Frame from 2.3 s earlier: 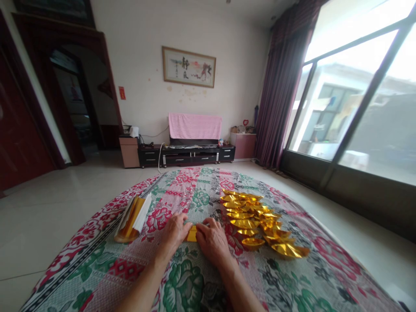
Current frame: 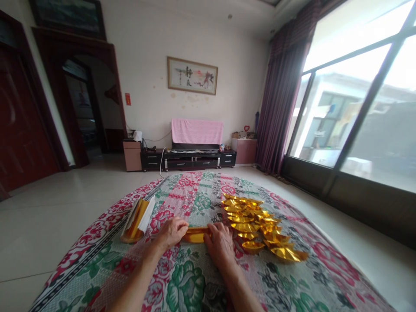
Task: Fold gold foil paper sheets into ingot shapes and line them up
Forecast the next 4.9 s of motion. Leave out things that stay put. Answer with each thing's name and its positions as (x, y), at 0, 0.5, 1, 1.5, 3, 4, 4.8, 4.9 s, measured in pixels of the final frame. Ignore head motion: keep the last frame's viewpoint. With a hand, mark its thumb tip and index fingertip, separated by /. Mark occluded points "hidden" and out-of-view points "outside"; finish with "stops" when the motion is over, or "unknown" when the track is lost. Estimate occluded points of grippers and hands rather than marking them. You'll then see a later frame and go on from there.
gold foil paper sheet with white back: (196, 235) (194, 242) (198, 243) (190, 217) (194, 216) (193, 220) stops
left hand: (185, 226)/(189, 229) (189, 233)/(188, 237) (198, 229)/(192, 240) (185, 212)/(186, 215) (188, 213)/(191, 214) (192, 216)/(196, 219) (190, 216)/(197, 223) (195, 223)/(199, 223)
right hand: (208, 234)/(207, 229) (211, 230)/(205, 220) (210, 225)/(206, 217) (207, 226)/(202, 229) (207, 227)/(206, 231) (199, 231)/(195, 227) (199, 236)/(192, 223) (199, 236)/(192, 223)

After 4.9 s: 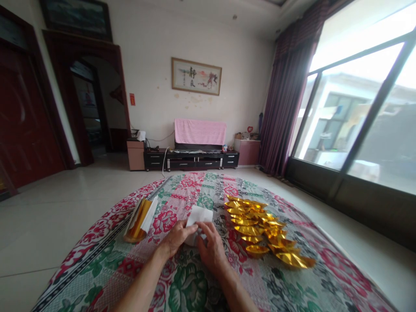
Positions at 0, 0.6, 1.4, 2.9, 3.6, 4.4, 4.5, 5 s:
gold foil paper sheet with white back: (198, 222) (199, 244) (198, 238) (201, 234) (200, 227) (198, 230) stops
left hand: (198, 225)/(202, 225) (196, 242)/(203, 233) (190, 228)/(192, 215) (201, 235)/(202, 235) (194, 231)/(200, 236) (193, 230)/(199, 221) (192, 229)/(198, 227) (192, 236)/(197, 239)
right hand: (202, 238)/(195, 225) (211, 225)/(210, 220) (212, 227)/(211, 221) (216, 233)/(210, 221) (208, 233)/(205, 219) (204, 237)/(198, 230) (204, 237)/(199, 232) (202, 235)/(198, 234)

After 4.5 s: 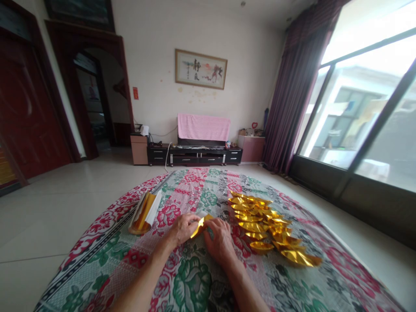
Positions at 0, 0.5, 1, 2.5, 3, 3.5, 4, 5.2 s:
left hand: (196, 224)/(201, 222) (196, 230)/(200, 234) (190, 232)/(195, 232) (190, 235)/(193, 235) (198, 233)/(200, 236) (194, 238)/(201, 240) (194, 237)/(200, 235) (192, 231)/(197, 234)
right hand: (208, 232)/(203, 227) (206, 229)/(202, 228) (201, 232)/(198, 235) (203, 232)/(204, 231) (205, 228)/(203, 227) (207, 235)/(200, 232) stops

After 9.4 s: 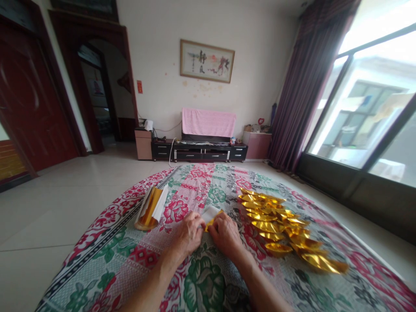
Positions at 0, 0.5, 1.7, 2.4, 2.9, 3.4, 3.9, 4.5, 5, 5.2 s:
gold foil paper sheet with white back: (209, 218) (209, 217) (212, 218) (210, 220) (210, 219) (208, 221) (211, 221) (214, 223) (218, 226) (218, 224)
left hand: (200, 228)/(206, 229) (199, 228)/(208, 229) (205, 226)/(206, 228) (198, 227)/(204, 227) (202, 224)/(202, 226) (198, 227)/(203, 225) (203, 226)/(209, 229) (210, 228)/(212, 228) (206, 224)/(211, 225) (208, 223)/(213, 226)
right hand: (213, 224)/(215, 230) (213, 225)/(214, 228) (215, 227)/(215, 227) (216, 226)/(215, 228) (216, 226)/(215, 227) (216, 229)/(215, 226) (220, 223)/(215, 216) (221, 226)/(221, 213) stops

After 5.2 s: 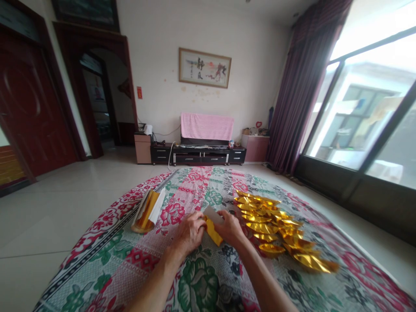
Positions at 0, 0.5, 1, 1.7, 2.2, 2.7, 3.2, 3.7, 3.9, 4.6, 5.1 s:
left hand: (203, 225)/(209, 228) (205, 229)/(208, 230) (204, 230)/(208, 229) (204, 230)/(207, 230) (204, 228)/(207, 230) (205, 233)/(208, 234) (206, 231)/(207, 233) stops
right hand: (217, 225)/(216, 215) (217, 227)/(216, 215) (220, 237)/(211, 241) (210, 243)/(210, 243) (211, 242)/(210, 242) (215, 235)/(213, 238) (223, 238)/(214, 239) (222, 238)/(214, 239) (223, 240)/(216, 241) stops

